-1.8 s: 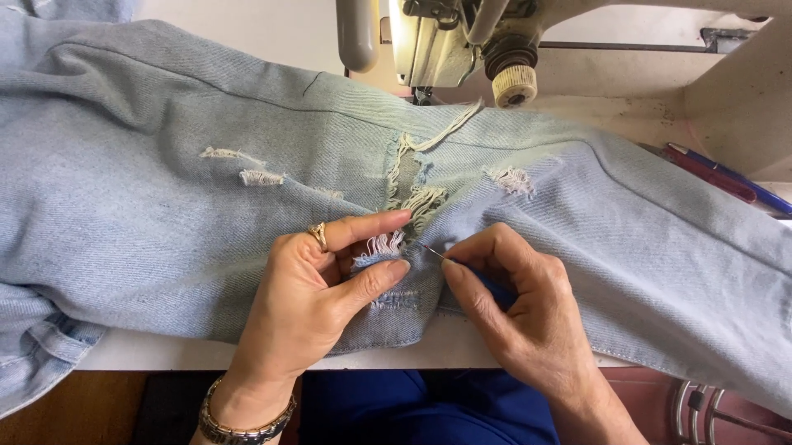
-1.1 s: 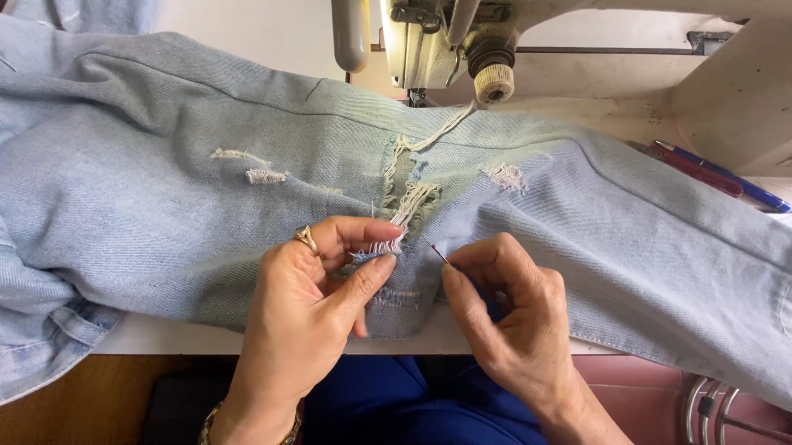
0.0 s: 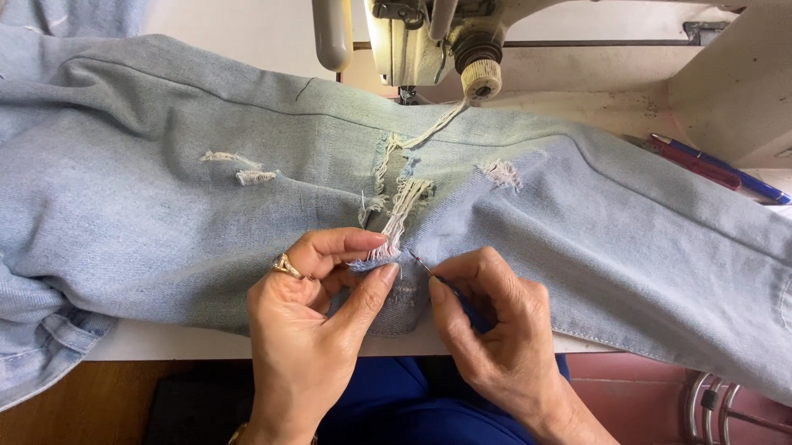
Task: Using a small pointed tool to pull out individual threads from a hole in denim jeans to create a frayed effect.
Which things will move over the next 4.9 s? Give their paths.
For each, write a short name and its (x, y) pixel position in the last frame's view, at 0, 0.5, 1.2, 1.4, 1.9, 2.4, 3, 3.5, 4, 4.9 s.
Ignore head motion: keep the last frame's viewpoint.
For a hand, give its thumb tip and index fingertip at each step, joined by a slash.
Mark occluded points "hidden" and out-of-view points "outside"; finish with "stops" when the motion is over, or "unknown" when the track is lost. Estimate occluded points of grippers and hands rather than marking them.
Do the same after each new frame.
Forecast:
blue-handled seam ripper: (460, 300) (461, 302) (459, 305) (460, 305) (464, 298) (463, 296) (461, 304) (474, 293) (448, 300) (449, 273)
left hand: (392, 270)/(380, 243) (391, 270)/(381, 247) (391, 271)/(378, 248) (391, 273)/(378, 250) (387, 274)/(375, 252) (387, 273)/(372, 248) (385, 271)/(373, 246) (391, 275)/(379, 252) (376, 295)/(376, 250) (396, 263)/(393, 252)
right hand: (433, 285)/(439, 294) (432, 289)/(439, 298) (431, 291)/(434, 300) (432, 293)/(435, 299) (436, 285)/(442, 294) (437, 283)/(443, 291) (435, 291)/(441, 303) (445, 278)/(447, 285) (394, 295)/(393, 265) (426, 269)/(426, 271)

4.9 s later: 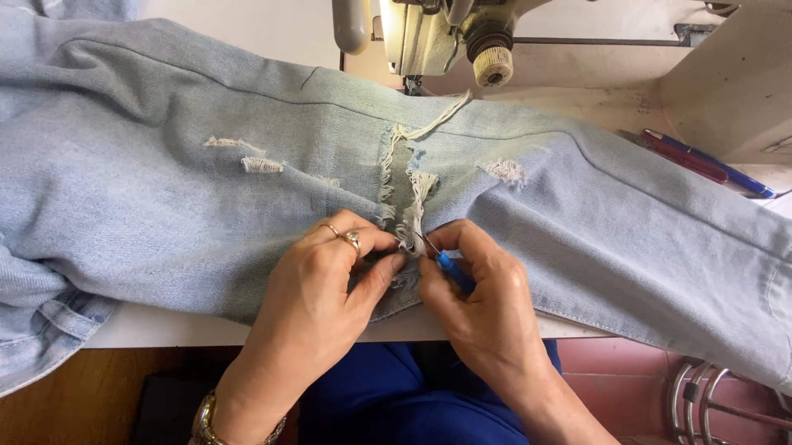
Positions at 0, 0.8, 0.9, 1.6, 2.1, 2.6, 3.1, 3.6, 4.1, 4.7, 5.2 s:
light blue ripped jeans: (369, 179) (370, 179) (371, 178) (343, 179) (349, 183) (355, 179) (358, 165) (360, 170) (358, 163) (370, 158) (365, 155)
blue-handled seam ripper: (450, 267) (451, 265) (444, 266) (420, 229) (427, 233) (433, 230) (421, 234) (430, 244) (442, 229) (445, 250) (437, 255)
left hand: (399, 257)/(396, 246) (388, 252)/(391, 255) (364, 236)/(370, 215) (335, 219)/(306, 199) (352, 221)/(351, 231) (384, 239)/(383, 225) (389, 199)/(352, 221) (385, 208)/(363, 225) (390, 210)/(381, 195) (398, 195)/(366, 215) (384, 178)/(351, 215)
right hand: (427, 264)/(427, 266) (414, 260)/(422, 262) (414, 259)/(420, 264) (392, 235)/(404, 241) (403, 240)/(405, 243) (404, 235)/(412, 243) (431, 240)/(389, 218) (388, 238)/(413, 219) (401, 226)/(420, 244) (418, 225)/(398, 206) (402, 227)/(393, 213)

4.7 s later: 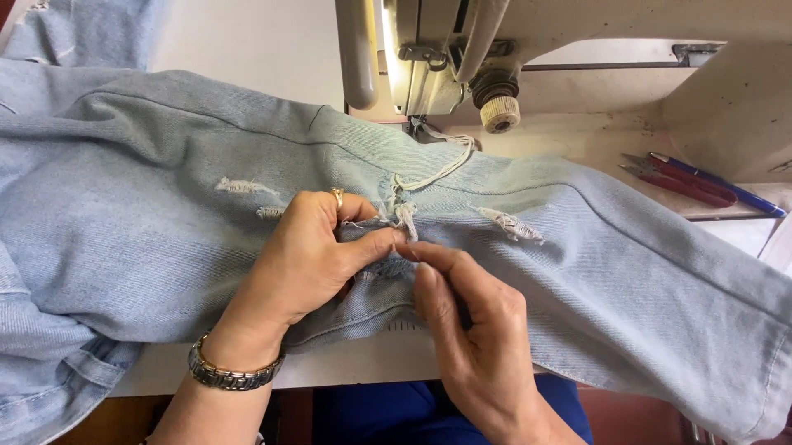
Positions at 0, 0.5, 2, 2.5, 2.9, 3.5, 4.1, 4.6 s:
blue-handled seam ripper: (453, 294) (445, 296) (445, 297) (450, 292) (427, 249) (438, 254) (441, 304) (441, 302)
left hand: (403, 233)/(372, 256) (389, 218)/(357, 257) (383, 220)/(356, 264) (382, 216)/(328, 257) (393, 243)/(352, 263) (396, 247)/(366, 262) (390, 228)/(379, 249) (381, 218)/(349, 261)
right hand: (425, 270)/(404, 249) (409, 269)/(400, 254) (412, 267)/(405, 252) (418, 257)/(411, 254) (433, 249)/(413, 249) (408, 252)/(420, 272) (415, 276)/(393, 252) (409, 270)/(399, 249)

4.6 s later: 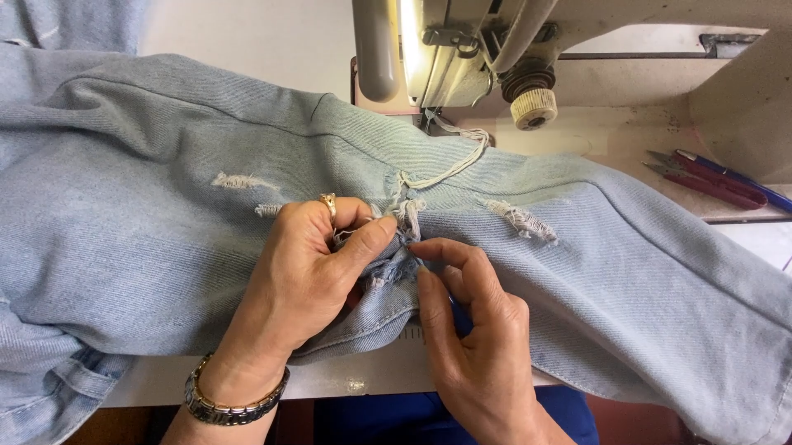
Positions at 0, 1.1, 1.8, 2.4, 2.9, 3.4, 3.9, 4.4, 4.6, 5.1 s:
light blue ripped jeans: (375, 198) (382, 205) (384, 203) (382, 200) (380, 211) (396, 238) (384, 221) (317, 254) (266, 262) (316, 248)
blue-handled seam ripper: (458, 311) (460, 304) (490, 271) (477, 280) (685, 211) (753, 145) outside outside outside outside
left hand: (393, 219)/(358, 266) (395, 229)/(339, 265) (410, 254)/(393, 266) (392, 260)/(388, 244) (354, 232)/(334, 245) (390, 441)/(405, 436) (369, 354)/(358, 204) (257, 417)/(298, 337) (288, 427)/(289, 378) (344, 410)/(350, 351)
right hand: (423, 275)/(412, 253) (424, 281)/(425, 263) (437, 268)/(447, 282) (432, 280)/(438, 276) (624, 216)/(652, 172) (699, 150)/(711, 135) unknown

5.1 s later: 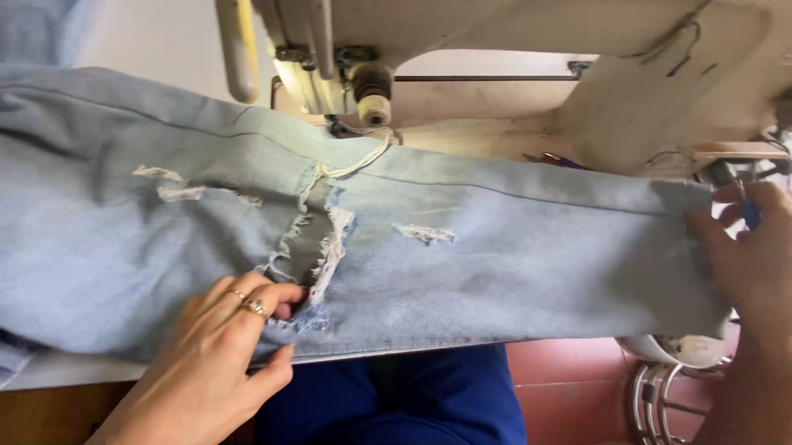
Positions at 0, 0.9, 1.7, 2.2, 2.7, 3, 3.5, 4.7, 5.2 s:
light blue ripped jeans: (282, 215) (321, 199) stops
blue-handled seam ripper: (749, 213) (428, 281) (440, 290) (436, 289) (440, 288) (439, 285) (429, 285) stops
left hand: (291, 351)/(301, 301) (362, 266)/(333, 300) (356, 273)/(351, 292) (364, 271)/(358, 291) (354, 269)/(353, 282) stops
right hand: (703, 213)/(723, 218) (414, 280)/(410, 285) (414, 288)/(408, 287) (409, 290)/(404, 289) (412, 286)/(408, 287) (408, 282)/(405, 284) (399, 282)/(398, 283) stops

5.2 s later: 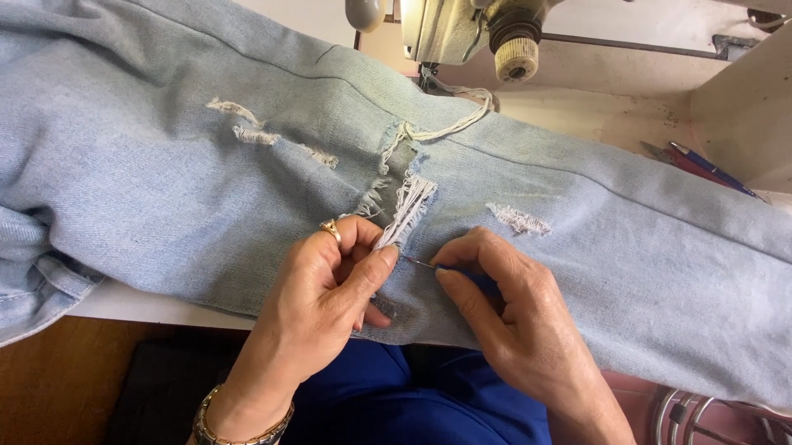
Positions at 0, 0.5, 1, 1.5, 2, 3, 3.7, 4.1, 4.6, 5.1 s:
blue-handled seam ripper: (476, 279) (453, 269) (503, 275) (506, 273) (487, 276) stops
left hand: (394, 249)/(390, 265) (397, 255)/(397, 268) (391, 251)/(393, 258) (417, 267)/(404, 257) (401, 263)/(390, 268) (395, 260)/(377, 241) (411, 244)/(392, 233) (402, 232)/(396, 236) stops
right hand: (442, 275)/(437, 273) (448, 269)/(440, 269) (467, 263)/(463, 266) (468, 262)/(461, 263) (451, 269)/(449, 276) (450, 269)/(450, 275) (444, 269)/(443, 269) (454, 266)/(451, 270) stops

